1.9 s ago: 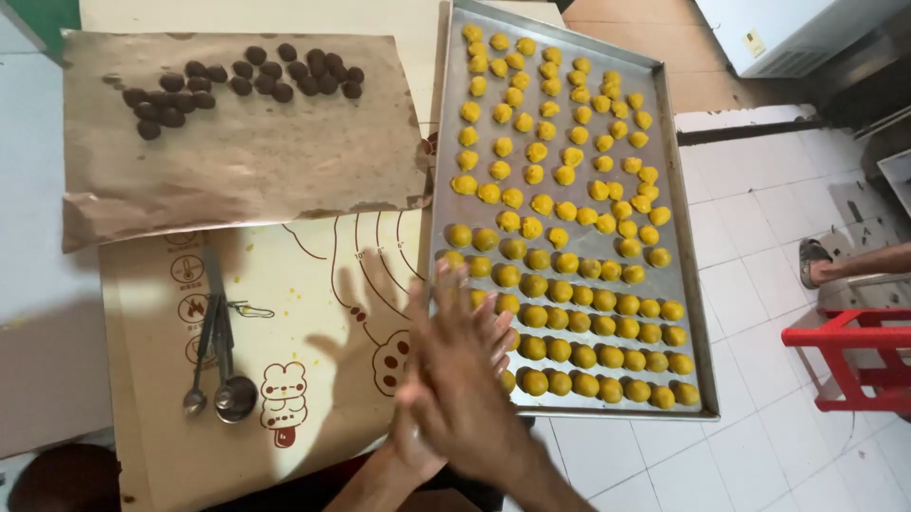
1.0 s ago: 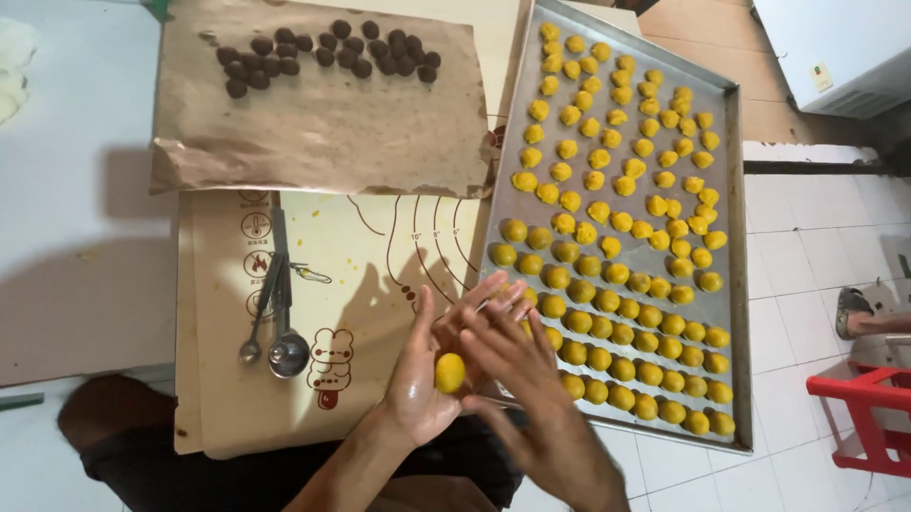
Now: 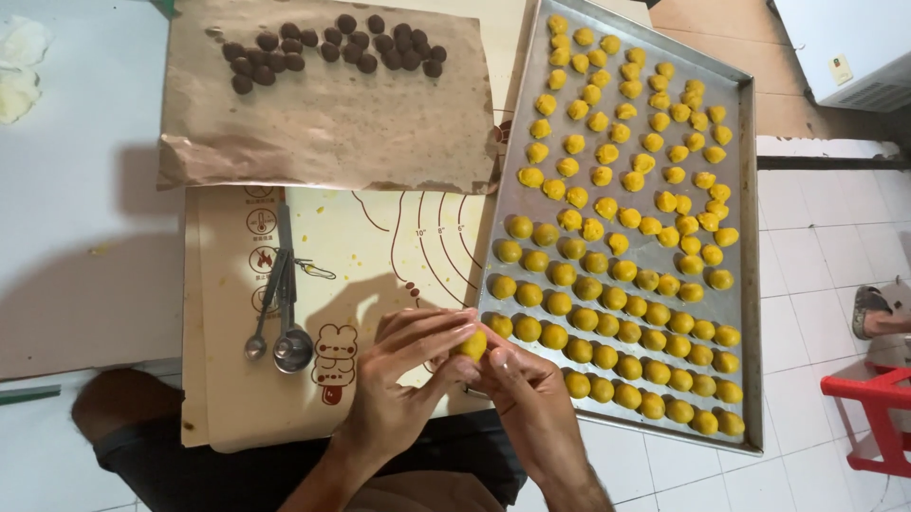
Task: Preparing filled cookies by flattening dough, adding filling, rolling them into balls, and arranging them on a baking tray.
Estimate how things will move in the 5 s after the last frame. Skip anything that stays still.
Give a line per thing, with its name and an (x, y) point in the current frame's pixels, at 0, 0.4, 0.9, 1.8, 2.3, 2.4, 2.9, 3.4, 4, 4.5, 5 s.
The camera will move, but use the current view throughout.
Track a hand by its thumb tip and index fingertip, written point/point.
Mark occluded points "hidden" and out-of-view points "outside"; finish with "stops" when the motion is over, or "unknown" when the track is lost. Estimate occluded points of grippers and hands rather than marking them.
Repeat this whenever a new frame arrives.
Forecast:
yellow dough ball: (474, 344) (472, 354) (472, 346) (465, 353) (462, 365) (461, 361) (459, 365) (458, 374) (444, 369) (423, 377) (409, 377)
left hand: (474, 360)/(475, 325) (468, 360)/(480, 341) (472, 364)/(475, 345) (459, 374)/(470, 365) (465, 387)/(468, 367) (461, 382)/(465, 368) (451, 374)/(467, 351) (464, 393)/(478, 356) (441, 375)/(466, 343) (409, 340)/(475, 330) (391, 326)/(447, 328)
right hand: (494, 353)/(463, 324) (481, 358)/(469, 330) (480, 355)/(466, 332) (463, 368)/(457, 353) (467, 385)/(456, 369) (464, 378)/(455, 368) (477, 372)/(461, 360) (464, 379)/(443, 338) (463, 369)/(442, 346) (429, 361)/(434, 363) (420, 396)/(422, 378)

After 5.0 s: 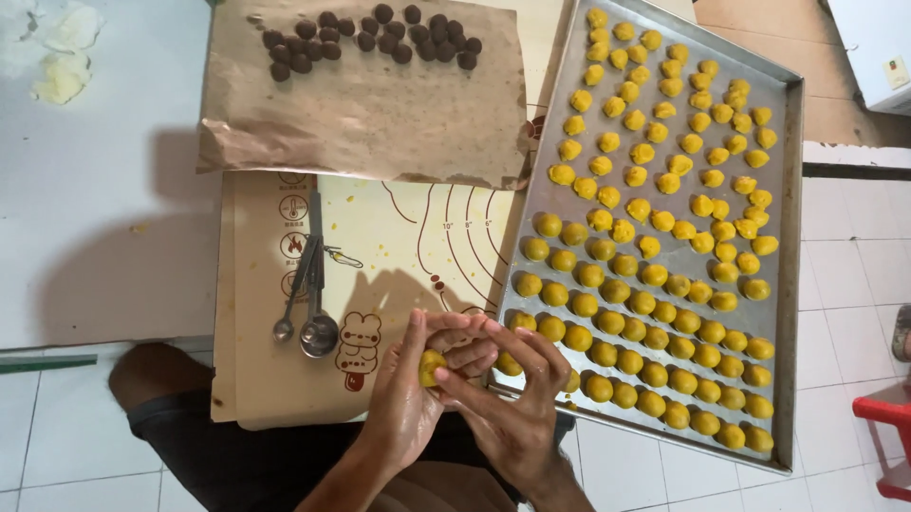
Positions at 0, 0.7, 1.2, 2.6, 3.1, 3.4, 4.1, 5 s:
yellow dough ball: (431, 368) (448, 380) (447, 381) (447, 378) (445, 367) (443, 360) (441, 346) (442, 344)
left hand: (416, 317)/(471, 322) (438, 322)/(508, 346) (431, 322)/(501, 345) (423, 322)/(491, 296) (374, 300)/(450, 252) (387, 286)/(450, 255) (408, 295)/(484, 267) (415, 298)/(500, 274)
right hand: (441, 388)/(444, 371) (460, 401)/(462, 368) (453, 410)/(456, 378) (438, 404)/(438, 290) (404, 412)/(414, 309) (410, 402)/(414, 293) (408, 347)/(428, 260) (427, 351)/(435, 260)

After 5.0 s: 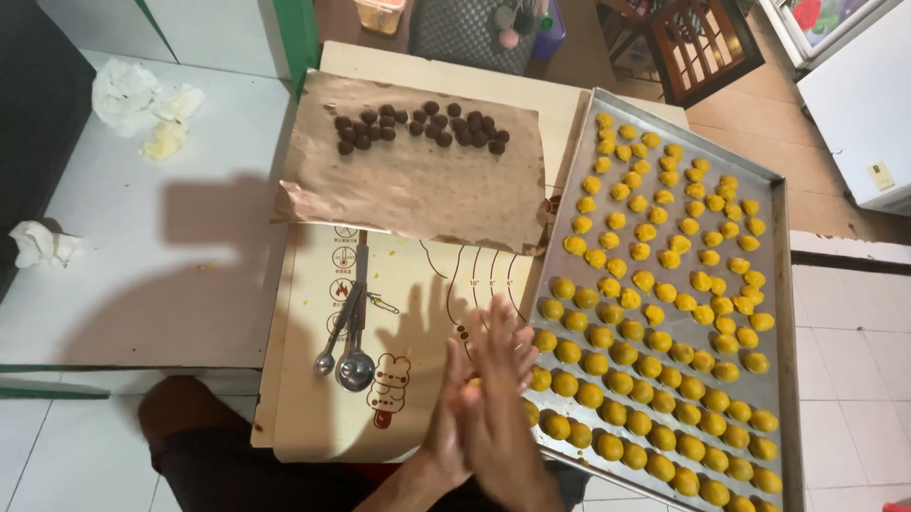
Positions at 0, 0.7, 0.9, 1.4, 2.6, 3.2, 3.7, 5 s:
yellow dough ball: (474, 384) (456, 407) hidden hidden (497, 379) (474, 388) (477, 386) (490, 406)
left hand: (451, 343)/(523, 328) (413, 329)/(484, 319) (448, 350)/(492, 316) (423, 328)/(487, 299) (464, 350)/(532, 322) (432, 331)/(507, 301) (413, 330)/(485, 288) (479, 414)/(496, 389)
right hand: (467, 383)/(474, 309) (439, 441)/(468, 352) (450, 403)/(459, 325) (439, 458)/(454, 346) (478, 416)/(495, 329) (491, 428)/(477, 321) (503, 413)/(489, 322) (485, 418)/(477, 347)

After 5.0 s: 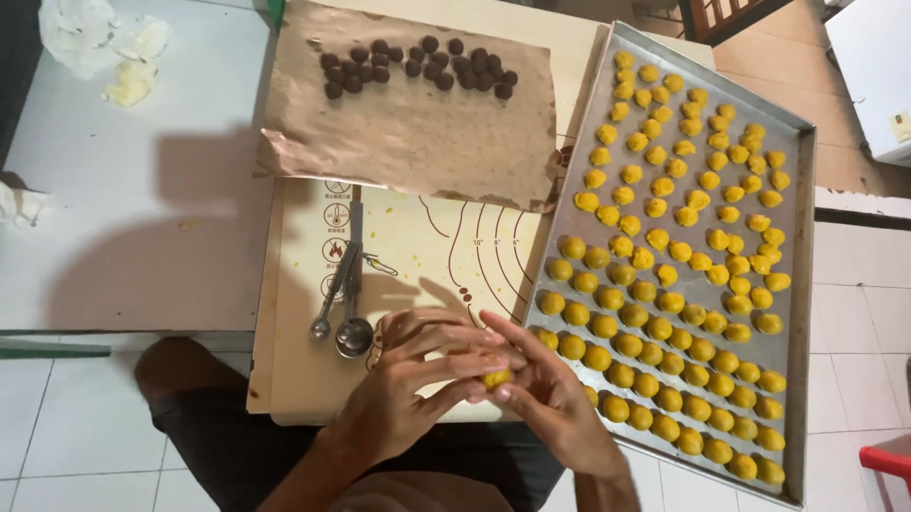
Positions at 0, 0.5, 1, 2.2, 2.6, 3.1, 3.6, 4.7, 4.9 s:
yellow dough ball: (497, 377) (480, 382) (491, 372) (484, 378) (481, 368) (481, 372) (464, 367) (453, 348) (451, 344)
left hand: (485, 385)/(504, 360) (473, 375)/(485, 382) (475, 378)/(482, 378) (477, 376)/(491, 344) (473, 368)/(488, 336) (474, 358)/(493, 348) (485, 373)/(493, 344) (410, 277)/(469, 252) (400, 286)/(467, 272)
right hand: (491, 389)/(482, 313) (479, 398)/(458, 323) (480, 385)/(466, 320) (495, 375)/(471, 323) (486, 379)/(479, 315) (488, 370)/(486, 309) (498, 350)/(471, 321) (408, 363)/(422, 278) (434, 351)/(459, 278)

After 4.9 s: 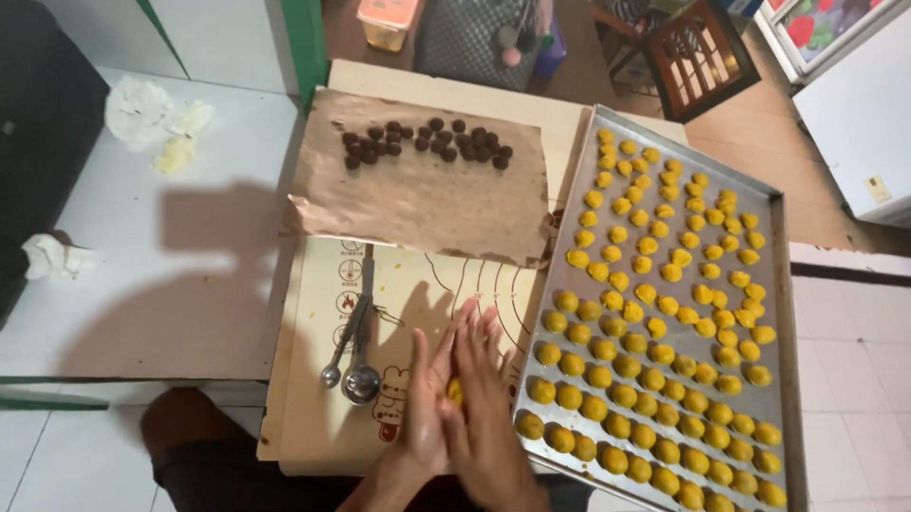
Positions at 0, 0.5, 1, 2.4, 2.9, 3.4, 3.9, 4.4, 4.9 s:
left hand: (408, 335)/(470, 323) (442, 339)/(508, 312) (440, 339)/(509, 325) (469, 339)/(506, 313) (446, 329)/(500, 312) (431, 338)/(486, 320) (428, 329)/(502, 320) (421, 326)/(499, 314) (440, 333)/(511, 323)
right hand: (440, 395)/(464, 328) (454, 381)/(476, 315) (451, 372)/(470, 304) (444, 414)/(454, 332) (428, 458)/(440, 357) (449, 403)/(440, 340) (450, 422)/(448, 355) (451, 429)/(453, 383) (457, 433)/(466, 390)

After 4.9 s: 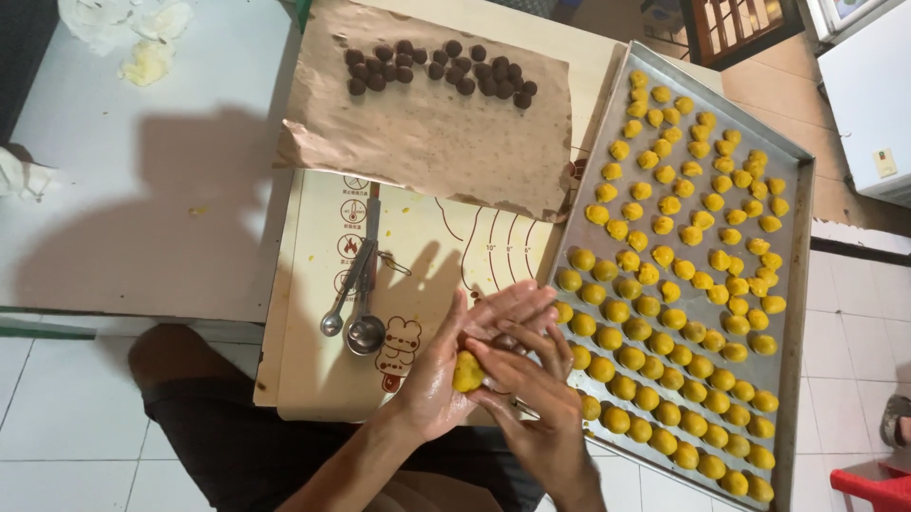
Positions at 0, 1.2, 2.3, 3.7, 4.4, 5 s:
yellow dough ball: (467, 371) (489, 371) (492, 387) stops
left hand: (457, 291)/(535, 283) (497, 397)/(508, 370) (490, 398)/(499, 369) (480, 387)/(490, 362) (496, 415)/(495, 373) (497, 396)/(498, 384)
right hand: (467, 394)/(481, 352) (498, 386)/(501, 358) (503, 401)/(502, 370) (506, 405)/(499, 365) (506, 403)/(506, 367) (500, 406)/(503, 376)

